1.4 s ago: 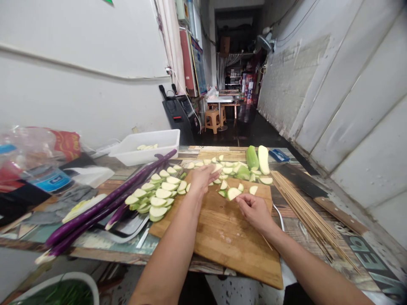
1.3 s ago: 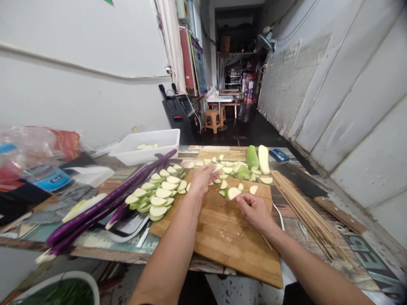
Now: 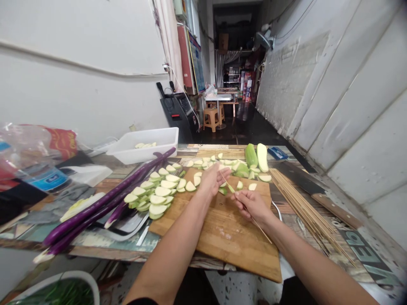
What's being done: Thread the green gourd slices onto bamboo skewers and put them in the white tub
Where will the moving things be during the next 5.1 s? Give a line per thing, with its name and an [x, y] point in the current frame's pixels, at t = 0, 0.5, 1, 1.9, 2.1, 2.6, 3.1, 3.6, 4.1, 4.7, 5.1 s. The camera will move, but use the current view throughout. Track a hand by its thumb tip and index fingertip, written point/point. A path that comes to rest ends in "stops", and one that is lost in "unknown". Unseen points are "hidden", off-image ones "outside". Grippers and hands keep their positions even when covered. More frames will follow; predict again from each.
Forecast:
bamboo skewer: [245, 208] [245, 209] [243, 207] [243, 200] [243, 200] [245, 199] [239, 186] [253, 175] [251, 179] [233, 191] [234, 192]
green gourd slice: [231, 189] [233, 191] [231, 190] [233, 186] [234, 186] [236, 184] [231, 175] [251, 165] [249, 167] [227, 183] [228, 184]
green gourd slice: [222, 168] [223, 169] [222, 169] [226, 170] [227, 170] [232, 173] [227, 168] [249, 158] [248, 159] [223, 176] [223, 177]
green gourd slice: hidden hidden hidden hidden hidden hidden hidden hidden [221, 168] [208, 160] [208, 162]
left hand: [220, 161]/[221, 165] [221, 164]/[220, 166] [221, 165]/[221, 165] [224, 165]/[226, 166] [226, 165]/[227, 167] [233, 169]/[236, 169] [218, 159]/[224, 162] [219, 179]/[213, 173] [225, 173]/[226, 167] [206, 162]/[206, 160] [205, 163]/[205, 162]
right hand: [235, 192]/[233, 200] [236, 195]/[238, 204] [235, 193]/[236, 202] [237, 191]/[237, 198] [237, 190]/[238, 198] [240, 188]/[239, 196] [240, 187]/[237, 193] [253, 178]/[251, 185] [252, 181]/[250, 190] [238, 196]/[232, 200] [237, 195]/[236, 205]

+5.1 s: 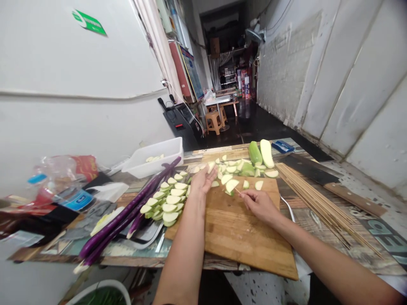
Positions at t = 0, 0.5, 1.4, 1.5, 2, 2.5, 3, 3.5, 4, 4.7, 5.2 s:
bamboo skewer: [238, 191] [238, 192] [238, 193] [238, 193] [237, 192] [237, 193] [238, 193] [242, 197] [242, 197] [244, 198] [244, 194]
green gourd slice: [211, 166] [211, 166] [211, 167] [211, 167] [211, 168] [211, 168] [214, 169] [220, 167] [219, 168] [222, 169] [225, 171]
left hand: [209, 167]/[209, 166] [209, 167]/[209, 167] [210, 166]/[208, 167] [209, 166]/[208, 167] [209, 167]/[208, 166] [210, 167]/[209, 167] [213, 166]/[213, 167] [216, 165]/[218, 166] [216, 166]/[216, 166] [220, 167]/[220, 168] [225, 168]/[225, 168]

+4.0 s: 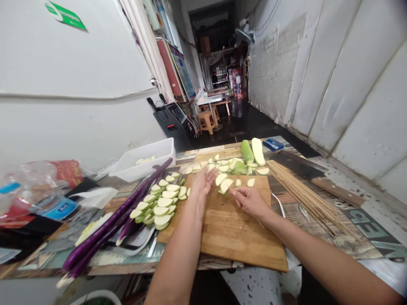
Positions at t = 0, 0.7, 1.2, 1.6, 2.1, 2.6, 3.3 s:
bamboo skewer: [235, 196] [236, 196] [236, 192] [239, 183] [241, 186] [240, 190] [241, 190]
green gourd slice: [226, 185] [227, 183] [228, 182] [233, 175] [234, 179] [233, 183] [235, 182]
green gourd slice: [221, 179] [222, 178] [223, 176] [229, 168] [229, 170] [227, 172] [232, 174]
green gourd slice: [212, 168] [214, 169] [218, 170] [225, 163] [226, 165] stops
left hand: [208, 166]/[208, 166] [212, 167]/[212, 167] [217, 167]/[218, 167] [231, 170]/[232, 171] [233, 172]/[234, 173] [224, 166]/[228, 167] [230, 169]/[232, 170]
right hand: [231, 192]/[231, 197] [234, 191]/[233, 198] [235, 189]/[234, 199] [239, 185]/[239, 195] stops

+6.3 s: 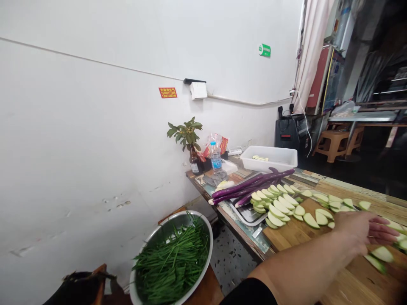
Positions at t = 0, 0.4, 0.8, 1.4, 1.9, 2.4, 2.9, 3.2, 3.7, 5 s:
green gourd slice: hidden outside outside outside outside outside outside [395, 255] [397, 254] [393, 255]
green gourd slice: hidden outside outside outside outside outside [398, 243] [386, 241] [387, 240] [384, 241]
green gourd slice: hidden hidden hidden [321, 216] [320, 215] [377, 214] [367, 211] [359, 209] [361, 206] [362, 208]
left hand: [377, 213]/[388, 227] [383, 221]/[391, 226] [322, 201]/[324, 198] [320, 223]/[323, 214] [320, 214]/[322, 215] [377, 217]/[373, 219] [363, 208]/[360, 210] [354, 205]/[354, 206] [353, 204]/[350, 205] [358, 205]/[354, 206]

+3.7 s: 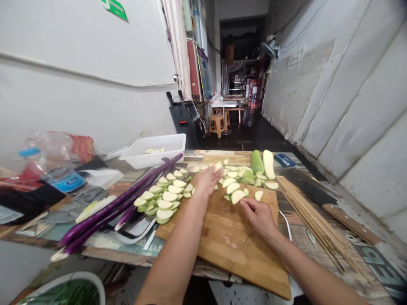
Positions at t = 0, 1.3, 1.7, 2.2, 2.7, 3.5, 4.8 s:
green gourd slice: [219, 166] [219, 167] [220, 169] [220, 171] [221, 170] [223, 172] [225, 173]
left hand: [215, 167]/[214, 168] [217, 167]/[216, 168] [217, 167]/[217, 168] [217, 168]/[217, 168] [219, 169]/[219, 169] [222, 171]/[222, 170] [224, 173]/[223, 171]
right hand: [242, 203]/[238, 206] [242, 203]/[237, 207] [242, 203]/[237, 207] [242, 203]/[237, 208] [242, 204]/[238, 210] [243, 205]/[243, 213] [243, 203]/[244, 214]

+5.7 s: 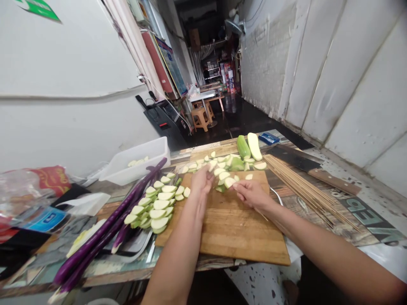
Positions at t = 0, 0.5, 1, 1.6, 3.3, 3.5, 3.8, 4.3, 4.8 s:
bamboo skewer: [237, 189] [235, 188] [233, 189] [235, 187] [128, 164] [126, 165] hidden hidden hidden
green gourd slice: [230, 182] [229, 183] [229, 184] [230, 182] [130, 163] [129, 163] hidden hidden hidden
green gourd slice: [224, 176] [223, 177] [222, 178] [223, 176] [124, 164] [124, 164] hidden hidden hidden
green gourd slice: [219, 171] [218, 172] [217, 173] [218, 171] [117, 166] [119, 165] hidden hidden hidden
green gourd slice: [212, 165] [212, 167] [212, 168] [213, 166] [112, 166] [114, 165] hidden hidden hidden
right hand: [234, 185]/[232, 194] [235, 187]/[240, 197] [236, 187]/[235, 194] [235, 186]/[231, 192] [143, 160]/[149, 158] [143, 148]/[149, 148] [196, 136]/[201, 134] [302, 179]/[303, 176] [303, 180]/[304, 182]

